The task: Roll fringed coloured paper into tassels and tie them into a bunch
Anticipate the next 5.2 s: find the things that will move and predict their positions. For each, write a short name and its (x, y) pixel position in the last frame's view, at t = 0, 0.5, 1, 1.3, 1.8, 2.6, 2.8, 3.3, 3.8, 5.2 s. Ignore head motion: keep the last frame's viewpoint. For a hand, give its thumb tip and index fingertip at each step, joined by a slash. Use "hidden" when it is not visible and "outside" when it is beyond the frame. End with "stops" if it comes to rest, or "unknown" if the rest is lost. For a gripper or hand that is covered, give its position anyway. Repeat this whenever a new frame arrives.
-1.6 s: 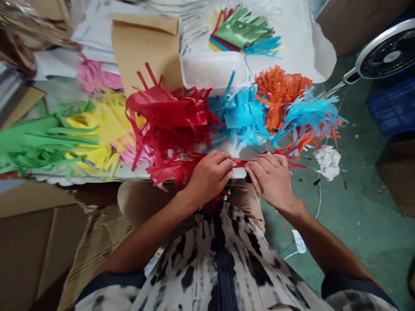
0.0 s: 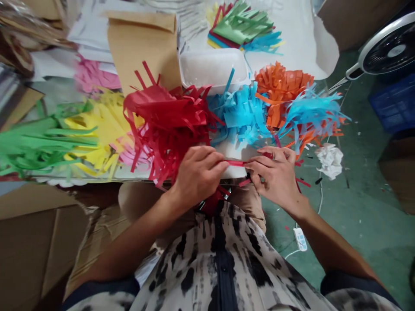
red fringed paper tassel: (236, 162) (236, 161) (233, 161) (231, 160) (234, 176) (230, 185) (228, 197) (225, 198) (197, 181) (197, 183)
left hand: (220, 166)/(223, 166) (230, 161)/(226, 162) (223, 159)/(218, 161) (220, 157)/(220, 158) (217, 175)/(227, 174) (233, 192)/(231, 188) (241, 196)/(231, 192) (243, 173)/(230, 176) (193, 140)/(183, 148) (204, 152)/(204, 153)
right hand: (254, 170)/(246, 168) (244, 163)/(243, 162) (246, 162)/(248, 163) (245, 161)/(246, 160) (246, 175)/(243, 178) (245, 184)/(232, 181) (254, 180)/(238, 180) (234, 157)/(231, 159) (234, 167)/(226, 155) (223, 74)/(221, 78)

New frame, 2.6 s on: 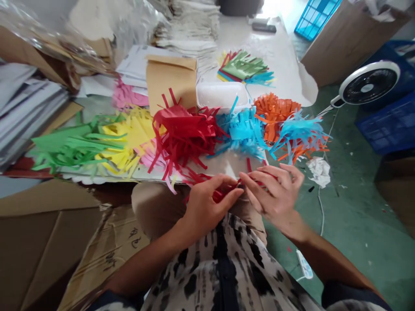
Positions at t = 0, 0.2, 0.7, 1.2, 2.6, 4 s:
red fringed paper tassel: (235, 183) (234, 190) (232, 191) (212, 174) (206, 179) (205, 196)
left hand: (238, 188)/(236, 186) (245, 186)/(237, 186) (246, 170)/(236, 174) (212, 143)/(202, 149) (216, 155)/(214, 157) (207, 173)/(203, 173)
right hand: (247, 184)/(237, 179) (254, 179)/(243, 175) (239, 158)/(237, 161) (238, 169)/(232, 159) (229, 99)/(228, 102) (216, 98)/(214, 97)

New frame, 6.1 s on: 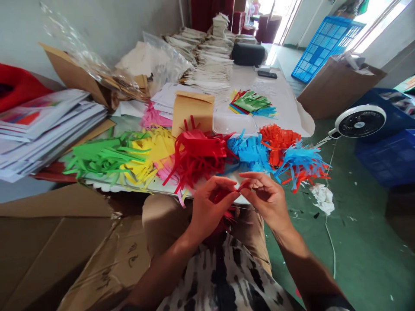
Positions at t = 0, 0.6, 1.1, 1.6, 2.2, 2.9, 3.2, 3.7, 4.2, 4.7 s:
red fringed paper tassel: (227, 206) (246, 204) (298, 138) (286, 144) stops
red fringed paper sheet: (200, 144) (200, 144) (200, 144) (203, 149) (203, 130) (236, 142) (330, 123) (298, 215) (275, 236) (236, 193)
left hand: (240, 192)/(234, 186) (247, 200)/(241, 214) (237, 195)/(236, 199) (196, 134)/(188, 129) (204, 91)/(198, 98) (229, 102)/(237, 116) (215, 173)/(230, 160) (202, 148)/(214, 143) (249, 249)/(255, 247) (217, 181)/(209, 175)
right hand: (241, 189)/(240, 180) (260, 192)/(258, 191) (313, 159)/(313, 144) (255, 159)/(246, 153) (258, 159)/(248, 152) (261, 128)/(262, 134) (362, 118)/(349, 114) (307, 224)/(307, 213) (292, 239)/(301, 243) (263, 198)/(267, 191)

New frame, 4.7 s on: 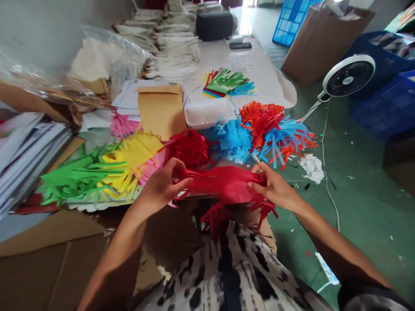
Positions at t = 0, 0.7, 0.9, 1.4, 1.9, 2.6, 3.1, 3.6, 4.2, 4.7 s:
red fringed paper sheet: (222, 184) (232, 186) (234, 187) (234, 182) (234, 181) (240, 181) (222, 182) (240, 181) (239, 179) (237, 178)
left hand: (195, 178)/(187, 173) (233, 199)/(242, 186) (234, 199)/(240, 187) (222, 181)/(221, 183) (224, 179)/(218, 181) (232, 193)/(246, 190) (195, 189)/(200, 194) (233, 193)/(236, 189) (236, 189)/(236, 187) (227, 182)/(225, 185)
right hand: (249, 183)/(253, 175) (275, 189)/(275, 166) (248, 207)/(239, 190) (248, 182)/(248, 187) (246, 181)/(251, 186) (275, 186)/(265, 175) (251, 200)/(245, 193) (252, 195)/(247, 191) (242, 189)/(241, 184) (255, 182)/(255, 182)

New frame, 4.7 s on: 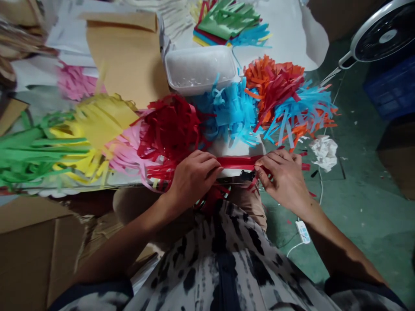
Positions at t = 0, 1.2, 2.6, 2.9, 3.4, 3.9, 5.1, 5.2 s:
left hand: (223, 168)/(220, 170) (219, 167)/(219, 170) (217, 163)/(216, 167) (216, 161)/(213, 165) (216, 160)/(212, 163) (221, 169)/(227, 167) (220, 161)/(216, 164) (217, 159)/(211, 162)
right hand: (257, 169)/(257, 168) (241, 173)/(247, 169) (244, 170)/(248, 166) (245, 165)/(251, 167) (242, 161)/(253, 167) (252, 172)/(239, 169) (248, 162)/(248, 164) (248, 161)/(249, 164)

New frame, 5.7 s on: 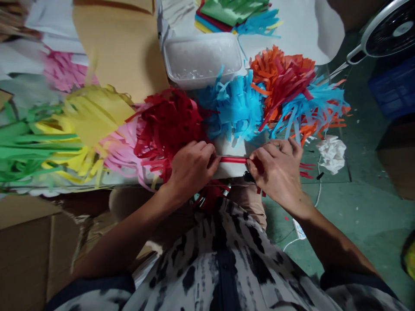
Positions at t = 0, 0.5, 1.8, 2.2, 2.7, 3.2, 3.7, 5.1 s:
red fringed paper sheet: (233, 159) (230, 160) (233, 158) (234, 158) (233, 158) (229, 177) (212, 185) (194, 180)
left hand: (217, 156)/(211, 159) (204, 161)/(211, 163) (214, 153)/(216, 150) (226, 163)/(225, 162) (226, 163)/(222, 167) (238, 178)/(239, 179) (219, 163)/(226, 172) (200, 150)/(197, 148)
right hand: (250, 160)/(250, 160) (263, 168)/(251, 166) (255, 157)/(255, 157) (244, 162)/(241, 160) (242, 157)/(239, 161) (253, 163)/(244, 160) (234, 155)/(220, 151) (197, 103)/(194, 111)

